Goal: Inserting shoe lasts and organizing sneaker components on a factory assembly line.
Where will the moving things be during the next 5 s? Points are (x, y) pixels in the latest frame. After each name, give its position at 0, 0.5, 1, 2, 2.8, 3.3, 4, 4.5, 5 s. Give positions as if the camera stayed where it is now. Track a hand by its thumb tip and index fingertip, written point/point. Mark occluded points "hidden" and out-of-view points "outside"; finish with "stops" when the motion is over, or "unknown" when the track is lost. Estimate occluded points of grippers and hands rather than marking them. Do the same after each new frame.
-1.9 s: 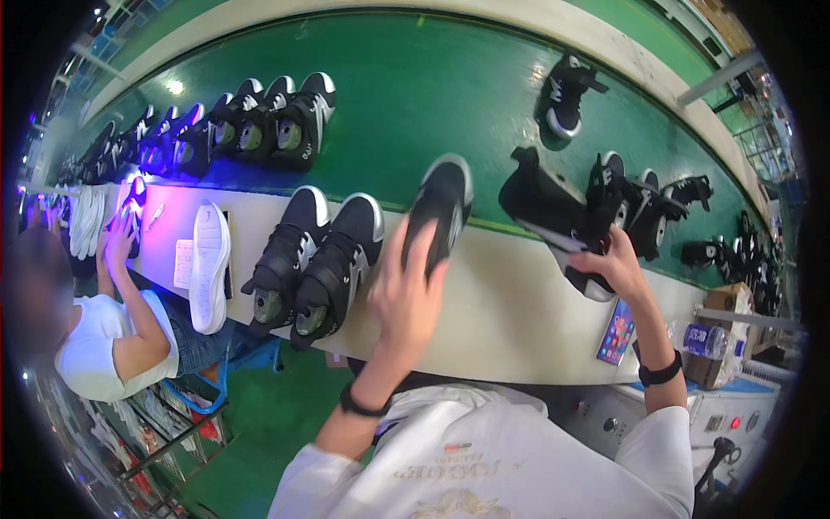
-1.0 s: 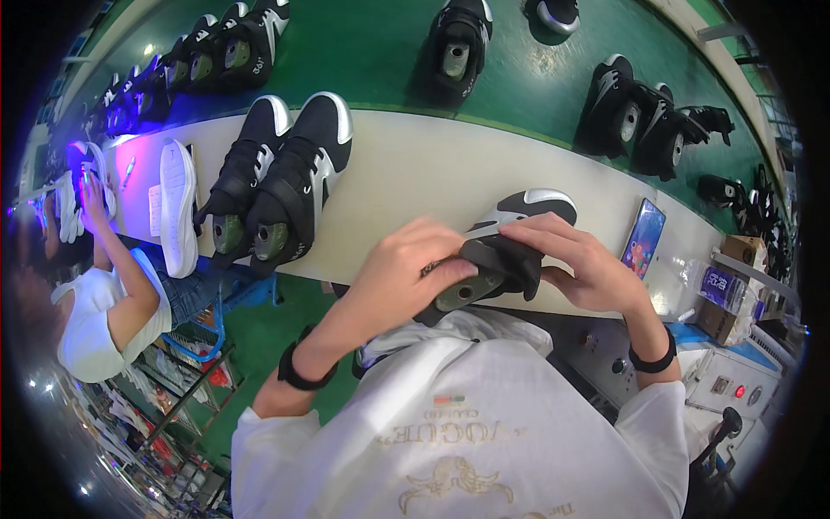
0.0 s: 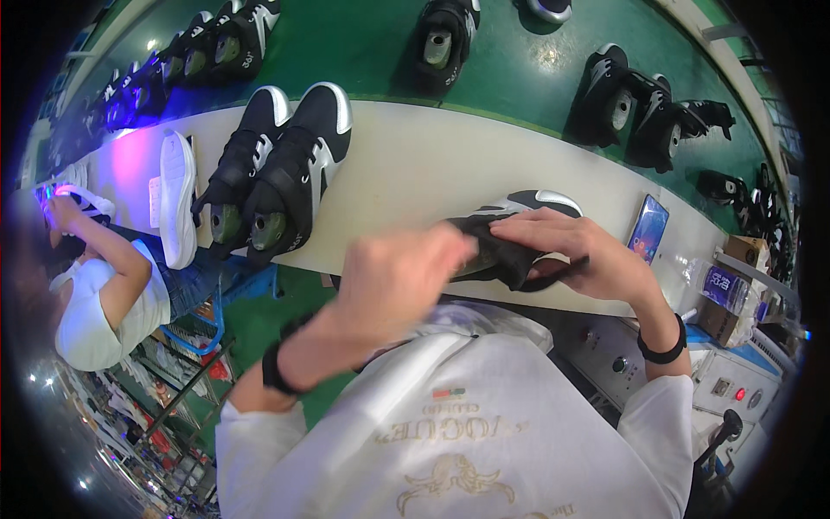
black and silver strap sneaker: (499, 244) (484, 249) (489, 247) (486, 239) (373, 35) stops
black and silver strap sneaker: (547, 10) (547, 10) (547, 10) (547, 10) outside (460, 78) (445, 267) (461, 249) (465, 253)
left hand: (464, 254)/(454, 250) (463, 307)/(474, 282) (465, 277)/(467, 266) (451, 284)/(456, 218) (203, 173)/(205, 148) (312, 249)/(310, 190) (436, 227)/(442, 216) (446, 337)/(452, 329) (458, 287)/(465, 268)
right hand: (538, 269)/(499, 232) (493, 282)/(482, 237) (548, 314)/(535, 293) (515, 94)/(510, 85) outside (496, 160)/(488, 98) (504, 279)/(469, 248) (487, 279)/(466, 237) (518, 283)/(489, 250)

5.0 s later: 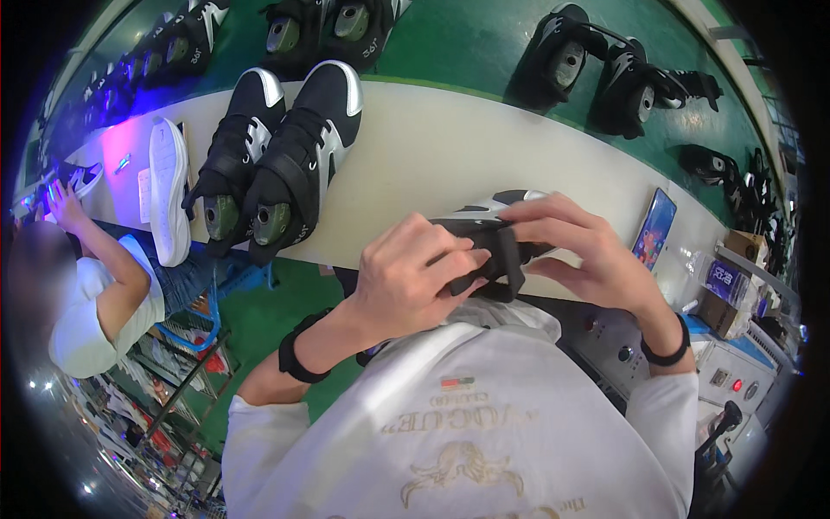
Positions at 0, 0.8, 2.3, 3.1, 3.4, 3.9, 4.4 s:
black and silver strap sneaker: (482, 244) (475, 253) (443, 190) (444, 181) (408, 100) outside outside
black and silver strap sneaker: (555, 57) (555, 57) (555, 57) (555, 57) (555, 57) (475, 41) (447, 218)
left hand: (468, 278)/(478, 259) (453, 283)/(464, 279) (402, 287)/(366, 236) (422, 271)/(397, 221) (408, 167)/(355, 112) (494, 40)/(463, 23) (443, 262)/(446, 217)
right hand: (531, 275)/(504, 241) (467, 206)/(478, 209) (393, 294)/(394, 241) (373, 297)/(375, 269) (492, 276)/(497, 211) (546, 257)/(542, 224) (521, 167)/(520, 143)

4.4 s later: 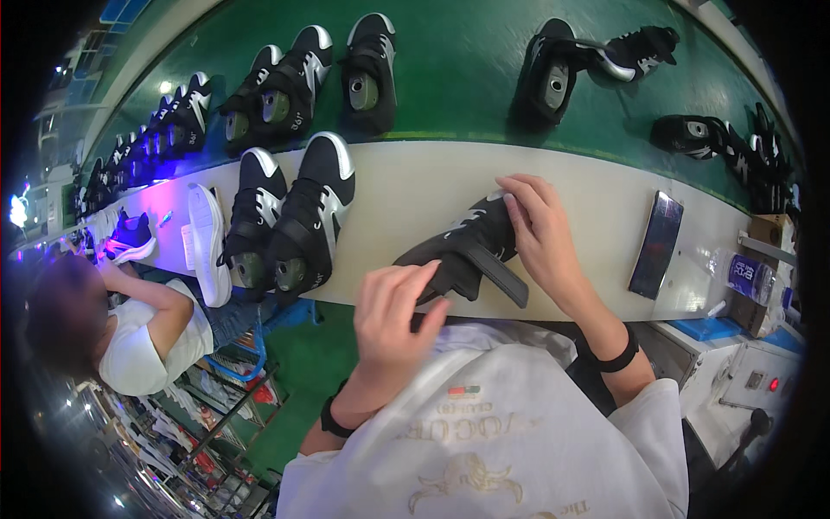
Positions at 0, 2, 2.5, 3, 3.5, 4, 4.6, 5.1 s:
black and silver strap sneaker: (456, 253) (477, 251) (487, 237) (490, 226) (463, 244) (467, 235) (438, 213) (436, 215)
left hand: (438, 297)/(431, 259) (432, 283)/(449, 246) (442, 264)/(460, 237) (488, 321)/(510, 282) (440, 290)/(438, 290) (443, 284)/(440, 283) (423, 272)/(413, 266) (419, 274)/(407, 265)
right hand: (507, 200)/(504, 177) (506, 300)/(504, 264) (511, 290)/(506, 275) (519, 294)/(510, 284) (492, 264)/(511, 315) (453, 275)/(479, 307) (450, 262)/(461, 272) (438, 277)/(442, 283)

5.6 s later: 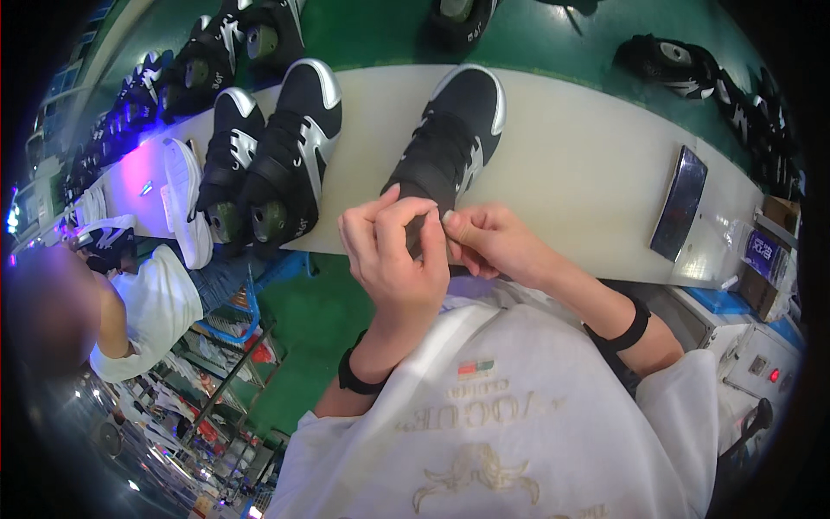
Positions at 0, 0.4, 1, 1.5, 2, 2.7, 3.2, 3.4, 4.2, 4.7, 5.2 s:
black and silver strap sneaker: (444, 149) (359, 32) outside stops
black and silver strap sneaker: (459, 18) (459, 18) (472, 22) (497, 187) (486, 199) (480, 204) (505, 191) (482, 178) (399, 157) (341, 163) (341, 163)
black and silver strap sneaker: (667, 64) (667, 64) (667, 64) (667, 64) (667, 64) (667, 64) (667, 64) (667, 64) (667, 64) (608, 21) (492, 180)
left hand: (429, 210)/(421, 204) (351, 44)/(331, 19) (468, 36)/(432, 36) (486, 244)/(458, 182) (470, 206)/(482, 170) (495, 298)/(503, 285) (502, 214)/(476, 185) (484, 187)/(456, 156) (342, 170)/(331, 164) (311, 248)/(292, 231) (470, 203)/(459, 158)
right hand: (441, 207)/(457, 254) (463, 175)/(485, 202) (524, 174)/(514, 163) (503, 179)/(486, 212) (501, 232)/(487, 204) (510, 249)/(464, 192) (526, 132)/(522, 83) (507, 114)/(507, 64) (504, 142)/(501, 120) (598, 39)/(586, 3) (553, 286)/(535, 258)

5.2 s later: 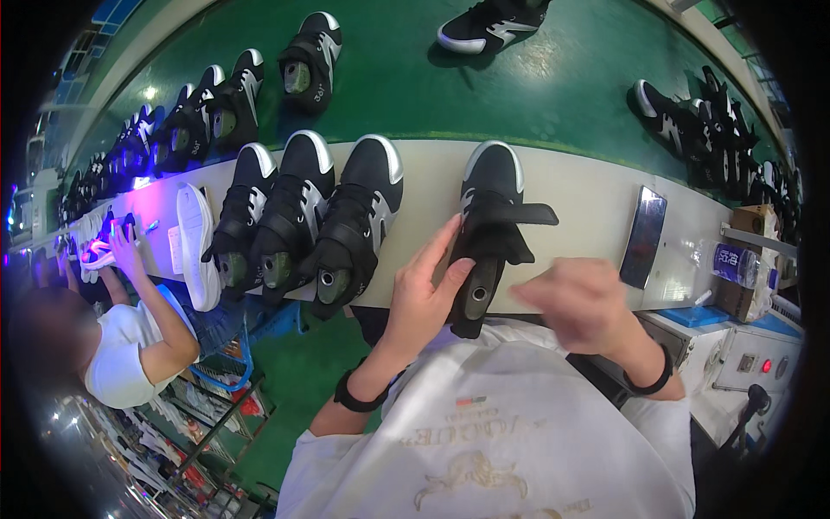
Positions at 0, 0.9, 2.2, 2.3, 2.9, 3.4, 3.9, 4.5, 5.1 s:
black and silver strap sneaker: (486, 236) (495, 234) (492, 231) (493, 218) (514, 209) (519, 222) (595, 198) (564, 207) (564, 207)
black and silver strap sneaker: (492, 25) (492, 25) (492, 25) (492, 25) (492, 25) (492, 25) (492, 25) (446, 45) (457, 230)
left hand: (466, 257)/(457, 218) (481, 262)/(480, 208) (491, 269)/(480, 238) (480, 247)/(469, 223) (467, 224)/(456, 208) (477, 200)/(472, 198) (571, 246)/(577, 199) (449, 271)/(452, 238) (466, 303)/(432, 228)
right hand: (538, 320)/(522, 297) (499, 272)/(493, 249) (513, 196)/(513, 162) (506, 180)/(498, 156) (478, 187)/(478, 175) (490, 234)/(501, 226) (514, 34)/outside (466, 52)/(498, 43) (501, 230)/(496, 200)

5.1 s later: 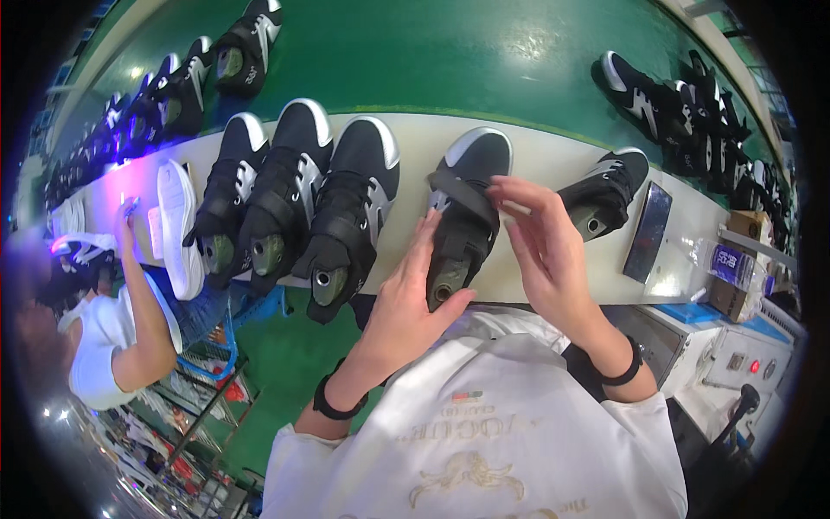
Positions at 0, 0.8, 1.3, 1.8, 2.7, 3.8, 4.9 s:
black and silver strap sneaker: (463, 218) (477, 220) (472, 232) (470, 219) (470, 245) (407, 18) (407, 18)
black and silver strap sneaker: (638, 93) (638, 93) (638, 93) (638, 93) (638, 93) (599, 79) (496, 225)
left hand: (467, 295)/(431, 214) (476, 283)/(442, 194) (439, 271)/(458, 236) (445, 299)/(478, 261) (451, 289)/(448, 275) (460, 302)/(478, 291) (498, 291)/(467, 218)
right hand: (508, 220)/(507, 187) (454, 273)/(446, 258) (485, 287)/(502, 246) (500, 296)/(486, 278) (414, 237)/(413, 235) (624, 121)/(643, 98) (495, 282)/(489, 232)

